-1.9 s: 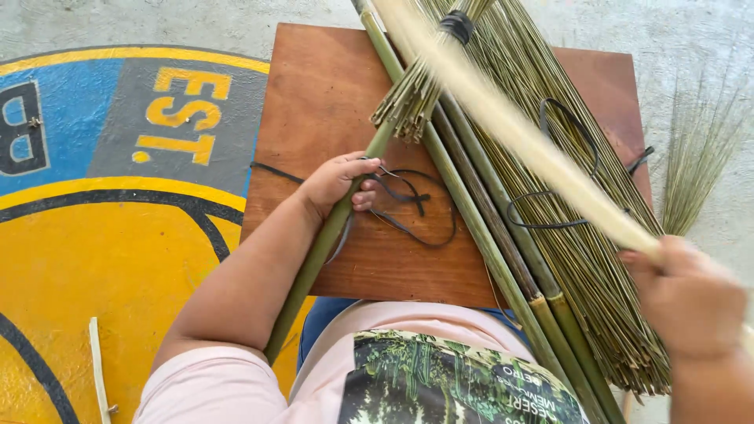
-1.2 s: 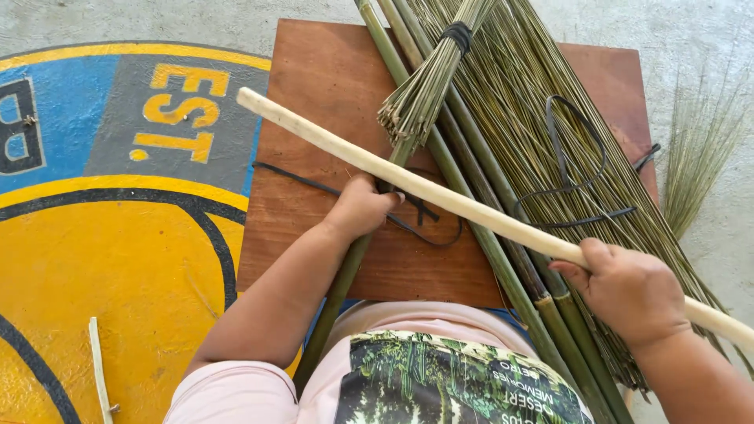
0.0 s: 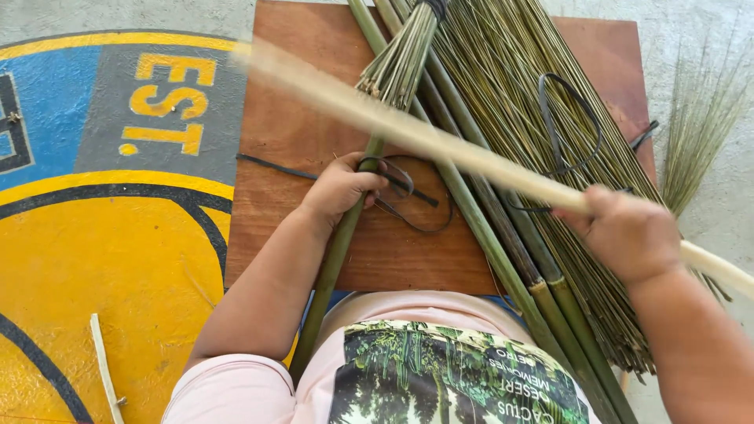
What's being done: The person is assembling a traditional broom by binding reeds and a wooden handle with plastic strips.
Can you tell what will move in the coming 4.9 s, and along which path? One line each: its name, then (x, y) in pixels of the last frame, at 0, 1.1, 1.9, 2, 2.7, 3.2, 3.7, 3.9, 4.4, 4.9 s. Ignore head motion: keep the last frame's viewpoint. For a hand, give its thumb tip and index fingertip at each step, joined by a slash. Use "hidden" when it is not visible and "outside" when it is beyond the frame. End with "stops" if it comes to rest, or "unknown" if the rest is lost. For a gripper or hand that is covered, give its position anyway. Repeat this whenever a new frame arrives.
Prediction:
reed broom with bamboo handle: (379, 127) (380, 122) (387, 122) (384, 123) (388, 133) (366, 162) (367, 228) (406, 260) (422, 267) (428, 253)
pale wooden stick: (501, 172) (478, 162) (472, 177) (489, 132) (478, 146) (697, 114) (573, 154) (623, 158) stops
black plastic strip: (395, 174) (391, 184) (397, 190) (393, 166) (399, 168) (367, 207) (358, 262) (377, 283) (392, 291) (415, 270)
left hand: (385, 177)/(385, 168) (375, 184)/(373, 171) (383, 184)/(382, 172) (383, 180)/(380, 169) (387, 192)/(383, 179) (361, 235)/(359, 215) (366, 287)/(355, 268) (383, 300)/(393, 280) (404, 301)/(397, 286) (420, 279)/(412, 274)
right hand: (554, 213)/(590, 215) (561, 188)/(605, 186) (549, 186)/(590, 187) (555, 182)/(594, 184) (567, 206)/(611, 207) (700, 190)/(720, 195) (595, 156)/(611, 116) outside (748, 43)/(727, 31) (701, 12)/(687, 25)

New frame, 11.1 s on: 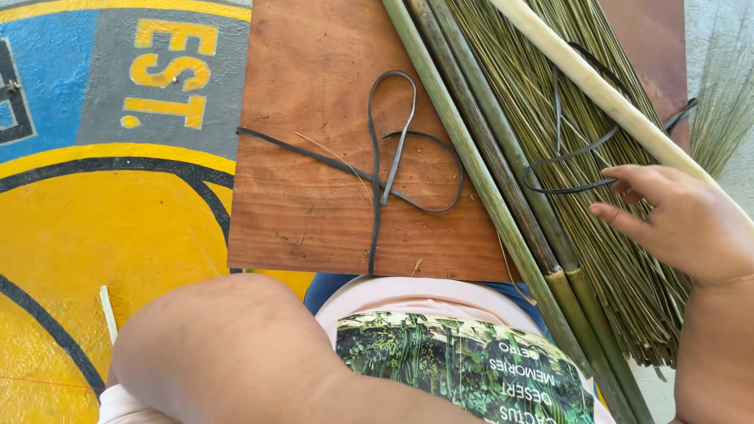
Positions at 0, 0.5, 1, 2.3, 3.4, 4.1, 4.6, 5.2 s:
pale wooden stick: (624, 112) (637, 127) (647, 108) (514, 165) (502, 181) (523, 194) stops
black plastic strip: (373, 130) (373, 130) (373, 130) (370, 164) (539, 110) (472, 161) (484, 178) (508, 171)
black plastic strip: (353, 172) (353, 172) (353, 172) (397, 190) (515, 208) (445, 166) (442, 188) (467, 189)
right hand: (594, 211)/(608, 174) (628, 178)/(663, 156) (639, 148)/(677, 151) (480, 191)/(478, 153) (488, 266)/(475, 214) (519, 261)/(532, 235) (500, 255)/(530, 247) (533, 244)/(552, 232)

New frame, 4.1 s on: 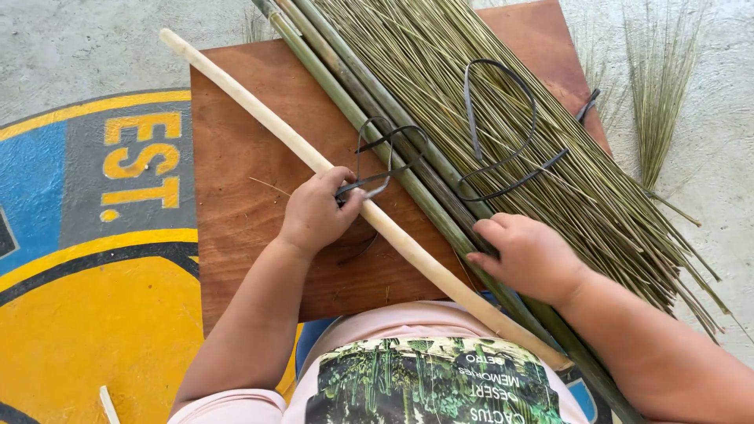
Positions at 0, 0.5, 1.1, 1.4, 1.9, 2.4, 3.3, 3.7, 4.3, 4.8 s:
black plastic strip: (383, 179) (396, 192) (422, 180) stops
black plastic strip: (359, 188) (366, 207) (398, 203) (379, 206) stops
gray-green bamboo pole: (459, 188) (459, 188) (459, 188) (459, 188) (459, 188) (459, 188) (444, 187) (498, 179) (424, 207) (422, 224)
left hand: (359, 193)/(350, 179) (389, 227)/(377, 180) (418, 207)/(401, 161) (420, 212)/(408, 162) (409, 220)/(400, 170) (411, 219)/(400, 169) (412, 218)/(398, 172) (412, 216)/(400, 167) (368, 154)/(309, 112) (375, 169)/(337, 136)
right hand: (471, 259)/(477, 231) (455, 257)/(481, 243) (483, 240)/(499, 225) (511, 219)/(518, 210) (490, 219)/(508, 201) (481, 211)/(502, 199) (469, 199)/(488, 185) (521, 188)/(541, 165) (440, 231)/(452, 205) (593, 118)/(625, 102)

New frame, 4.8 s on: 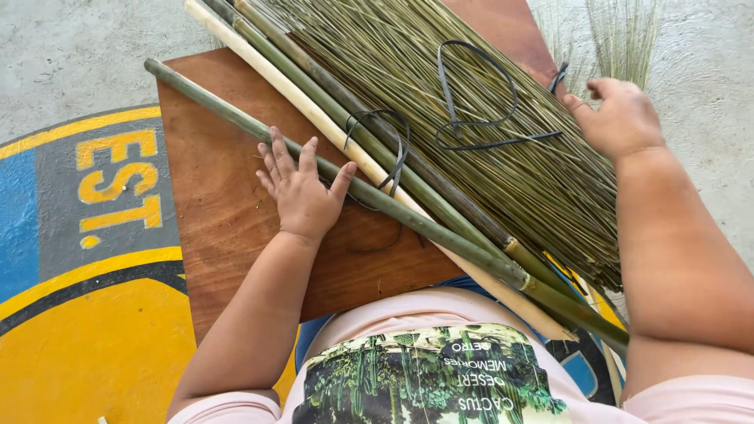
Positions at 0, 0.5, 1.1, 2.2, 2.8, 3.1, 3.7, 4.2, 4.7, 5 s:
handful of loose reeds: hidden hidden hidden (540, 105) (553, 77) (686, 22) (547, 89) (332, 83) outside (127, 87)
left hand: (354, 166)/(311, 136) (355, 171)/(312, 146) (355, 171)/(312, 147) (360, 169)/(313, 135) (491, 184)/(469, 121) (486, 188)/(474, 122) (476, 120)/(470, 21) outside/(213, 22) outside/(128, 43) outside/(188, 46)
right hand: (561, 98)/(590, 80) (539, 119)/(567, 115) (523, 133)/(543, 122) (537, 126)/(540, 109) (568, 111)/(574, 92) (661, 49)/(666, 41) (555, 119)/(535, 102) (512, 188)/(482, 124) (562, 123)/(555, 79) (532, 144)/(521, 104)

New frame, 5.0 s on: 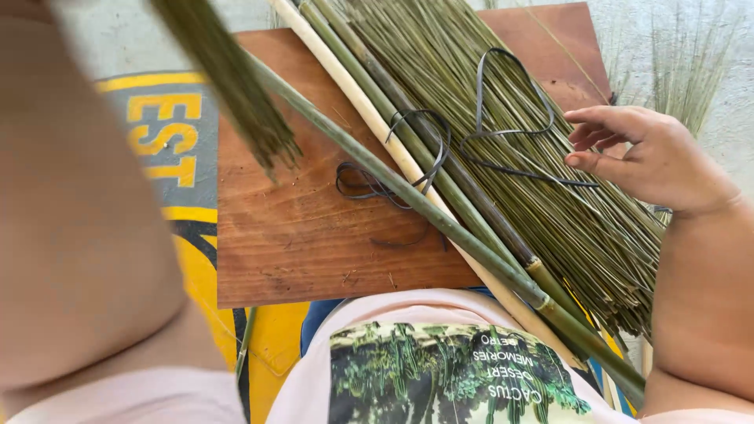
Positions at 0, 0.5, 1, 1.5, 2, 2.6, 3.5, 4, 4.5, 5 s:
handful of loose reeds: (206, 47) (294, 51) (357, 53) (367, 107) (373, 112) (377, 118) stops
right hand: (574, 161)/(569, 120) (543, 162)/(557, 81) (467, 182)/(469, 147) (460, 146)/(465, 124) (499, 141)/(500, 144) (456, 159)/(460, 155) (458, 146)/(461, 146) (453, 149)/(457, 149) (457, 145)/(456, 138) (463, 136)/(461, 133)

